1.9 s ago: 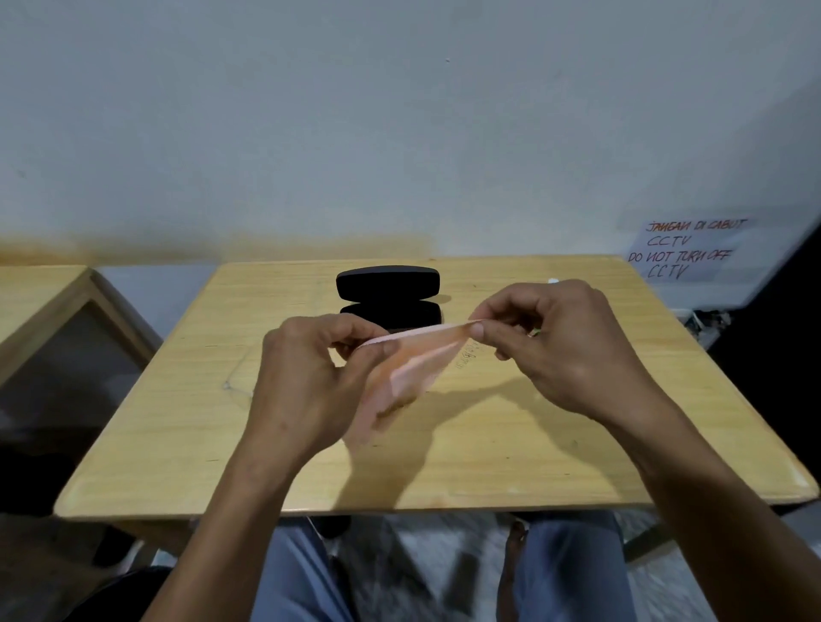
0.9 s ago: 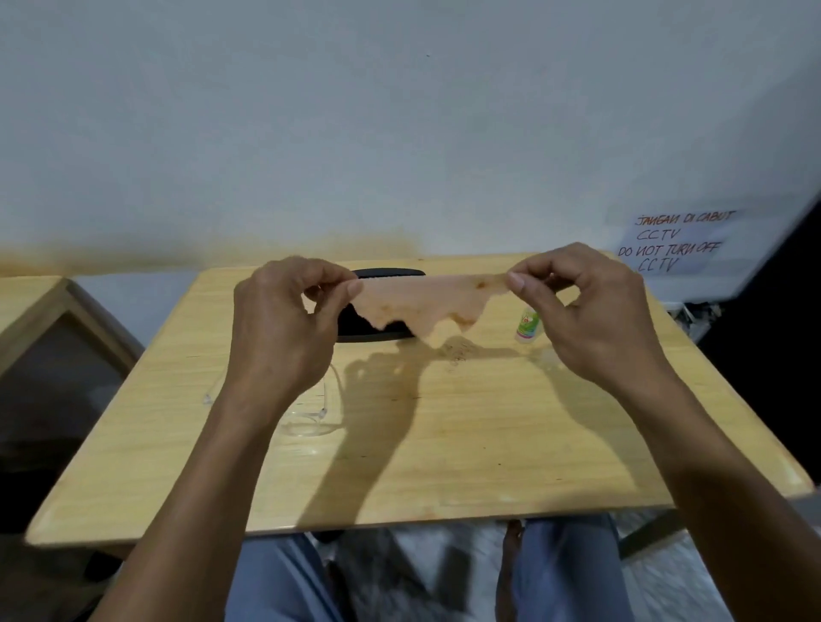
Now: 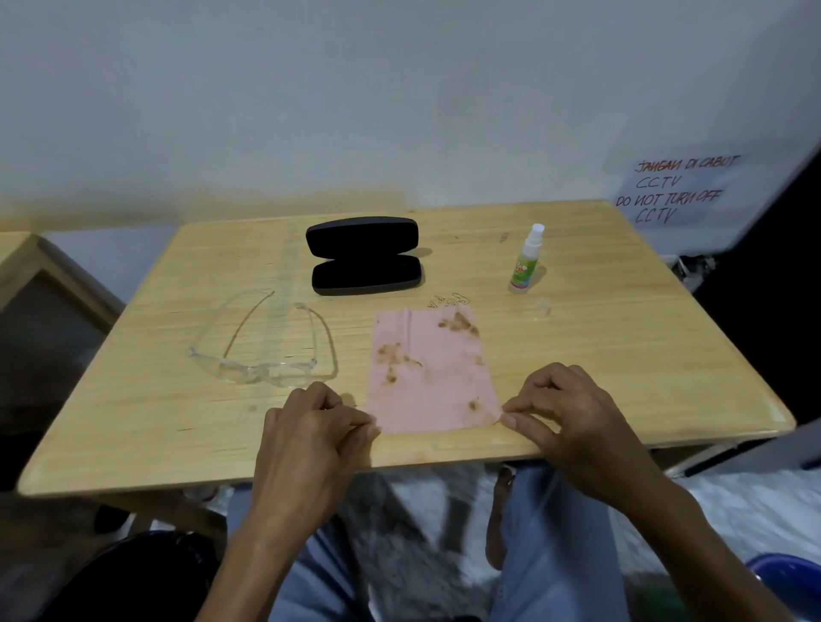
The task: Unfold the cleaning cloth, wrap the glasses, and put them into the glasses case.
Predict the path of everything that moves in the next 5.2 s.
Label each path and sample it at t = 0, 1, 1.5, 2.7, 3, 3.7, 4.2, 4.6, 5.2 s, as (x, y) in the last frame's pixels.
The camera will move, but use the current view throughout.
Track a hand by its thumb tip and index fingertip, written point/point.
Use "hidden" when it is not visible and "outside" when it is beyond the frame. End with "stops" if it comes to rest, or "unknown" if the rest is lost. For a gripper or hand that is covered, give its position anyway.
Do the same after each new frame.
pink cleaning cloth: (431, 368) (430, 368) (430, 368) (430, 368) (430, 368) (430, 368) (430, 367) (430, 377) (431, 388)
clear-framed glasses: (257, 369) (248, 370) (409, 353) (430, 362) stops
left hand: (377, 425)/(376, 421) (202, 329)/(201, 351) (348, 338)/(347, 341) (373, 356)/(372, 358) (374, 357)/(374, 360) (371, 307)/(365, 302) (385, 316)/(379, 317) (367, 336)/(368, 348) (342, 344)/(348, 354)
right hand: (507, 423)/(508, 413) (305, 333)/(324, 356) (473, 329)/(476, 328) (480, 357)/(485, 350) (481, 360)/(486, 347) (474, 303)/(476, 300) (460, 309)/(460, 313) (483, 330)/(481, 339) (512, 342)/(509, 346)

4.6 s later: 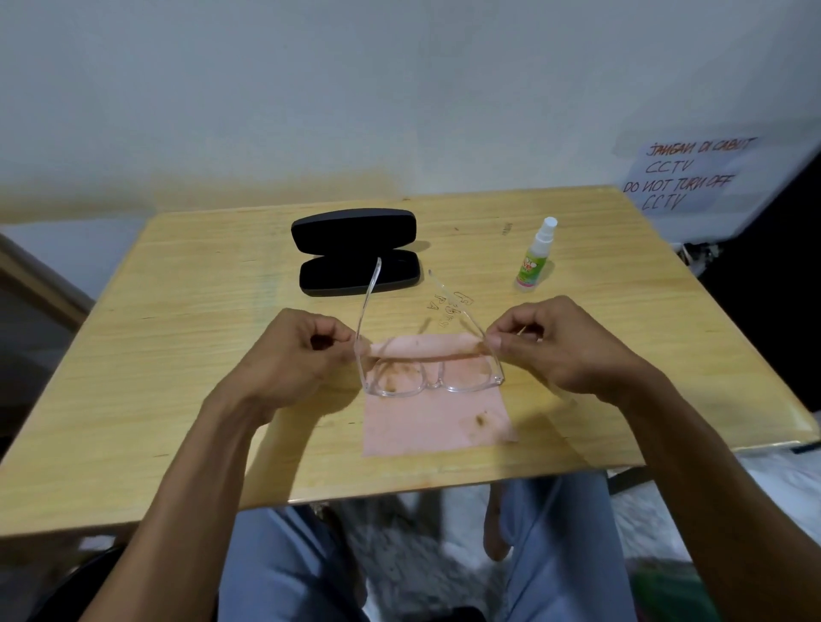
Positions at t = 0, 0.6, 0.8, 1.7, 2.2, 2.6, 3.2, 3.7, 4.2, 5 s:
pink cleaning cloth: (434, 395) (434, 405) (434, 405) (436, 377) (434, 379) (434, 379) (434, 379) (434, 379) (435, 378) (418, 366)
clear-framed glasses: (434, 378) (434, 378) (434, 378) (434, 378) (434, 378) (432, 369) (432, 379) (434, 377) (435, 378) (418, 364)
left hand: (361, 346)/(364, 361) (335, 358)/(341, 370) (365, 423)/(359, 422) (369, 371)/(367, 385) (357, 377)/(350, 370) (367, 369)/(363, 357) (381, 370)/(379, 366) (385, 377)/(378, 345) (388, 381)/(388, 348) (368, 369)/(368, 357)
right hand: (490, 338)/(487, 349) (522, 352)/(519, 357) (507, 449)/(501, 430) (496, 364)/(501, 362) (506, 368)/(517, 351) (502, 359)/(497, 345) (478, 377)/(477, 371) (487, 380)/(487, 329) (486, 382)/(479, 345) (473, 366)/(474, 357)

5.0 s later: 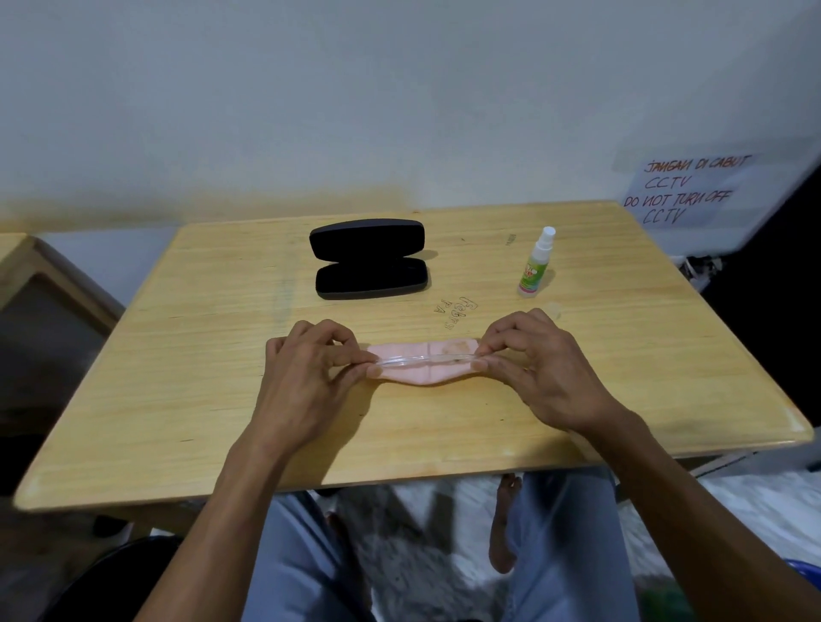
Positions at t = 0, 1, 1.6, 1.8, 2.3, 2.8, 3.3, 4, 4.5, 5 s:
pink cleaning cloth: (425, 362) (368, 270) (370, 274) (372, 282) (374, 282) (374, 282) (374, 282) (374, 282) hidden hidden
clear-framed glasses: (425, 360) (369, 268) (372, 278) (373, 287) (375, 285) (374, 283) (374, 283) (374, 283) hidden hidden
black glasses case: (369, 259) (369, 259) (369, 259) (371, 267) (372, 265) (373, 265) (372, 267) (373, 276) (373, 278) (372, 286)
left hand: (378, 364)/(378, 354) (332, 267)/(331, 262) (337, 276)/(335, 275) (338, 285)/(328, 282) (338, 282)/(324, 276) (325, 220)/(322, 230) (335, 228)/(334, 245) (335, 259)/(333, 255) (332, 273)/(329, 260) (335, 296)/(331, 264)
right hand: (477, 364)/(477, 356) (410, 269)/(414, 268) (411, 276)/(413, 272) (416, 283)/(417, 277) (415, 285)/(418, 271) (412, 215)/(411, 228) (412, 239)/(413, 245) (417, 259)/(412, 247) (421, 269)/(415, 252) (420, 296)/(415, 268)

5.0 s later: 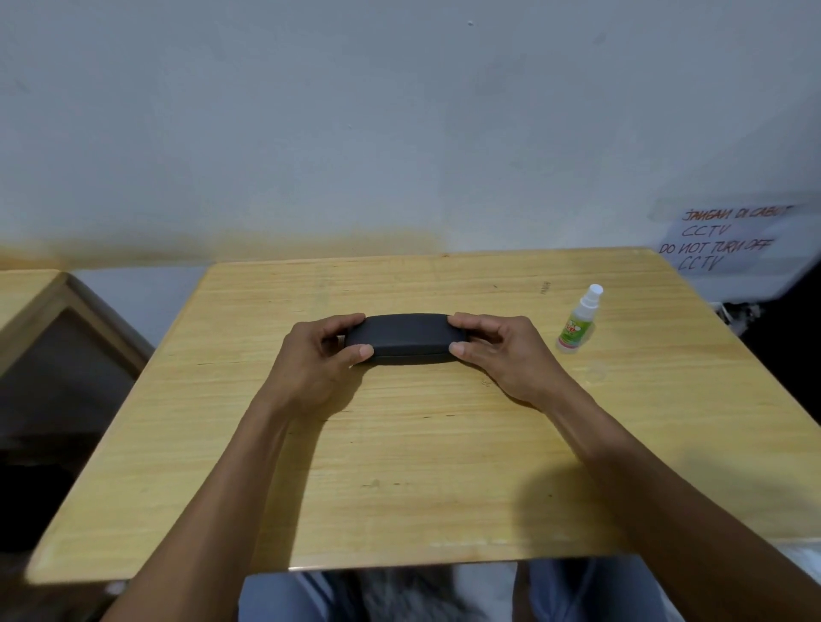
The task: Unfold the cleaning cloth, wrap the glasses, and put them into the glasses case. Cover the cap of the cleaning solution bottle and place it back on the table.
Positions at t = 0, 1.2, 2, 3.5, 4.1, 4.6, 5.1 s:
black glasses case: (405, 337) (401, 255) stops
small spray bottle with green label: (580, 319) (580, 319) (580, 319) (555, 324) (497, 395) (509, 392) (514, 388)
clear bottle cap: (597, 373) (597, 373) (597, 373) (613, 369) (536, 353) (538, 360) (534, 352)
left hand: (368, 348)/(363, 314) (377, 264)/(365, 240) (387, 287)/(366, 254) (572, 337)/(563, 313) (503, 422)/(500, 389) (514, 407)/(519, 380) (523, 393)/(536, 377)
right hand: (455, 350)/(450, 319) (428, 264)/(433, 238) (441, 286)/(449, 249) (606, 376)/(609, 361) (540, 365)/(537, 333) (540, 373)/(537, 338) (535, 356)/(530, 340)

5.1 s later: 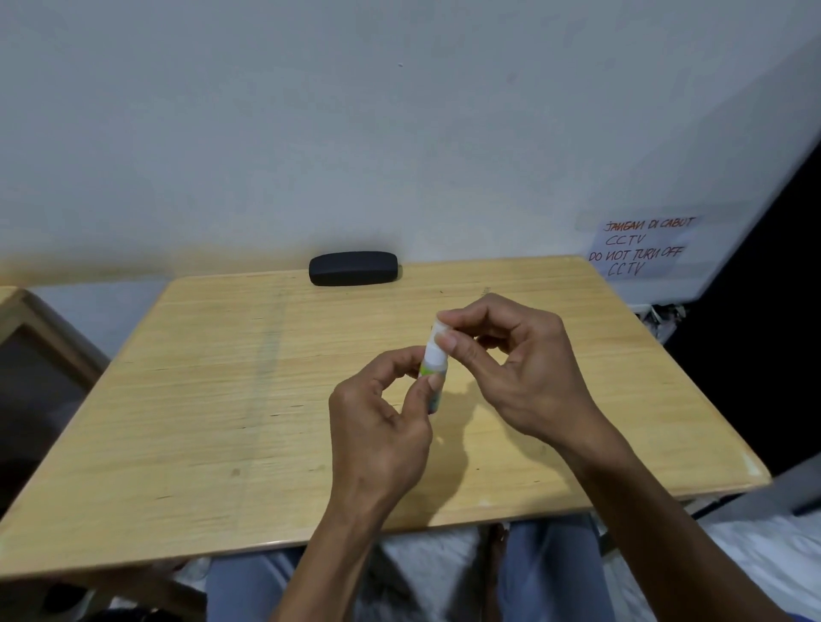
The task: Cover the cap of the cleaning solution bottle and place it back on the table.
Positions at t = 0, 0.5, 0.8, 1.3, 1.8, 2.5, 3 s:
small spray bottle with green label: (434, 368) (431, 359) (437, 337) (453, 268) (438, 261) stops
clear bottle cap: (440, 332) (439, 324) (447, 303) (458, 242) (438, 237) stops
left hand: (437, 370)/(441, 353) (432, 361)/(436, 344) (432, 357)/(420, 329) (380, 332)/(363, 318) stops
right hand: (444, 337)/(440, 324) (437, 342)/(440, 309) (442, 319)/(450, 290) (452, 251)/(458, 234) (436, 243)/(439, 229) (442, 243)/(443, 229) (441, 247)/(443, 223)

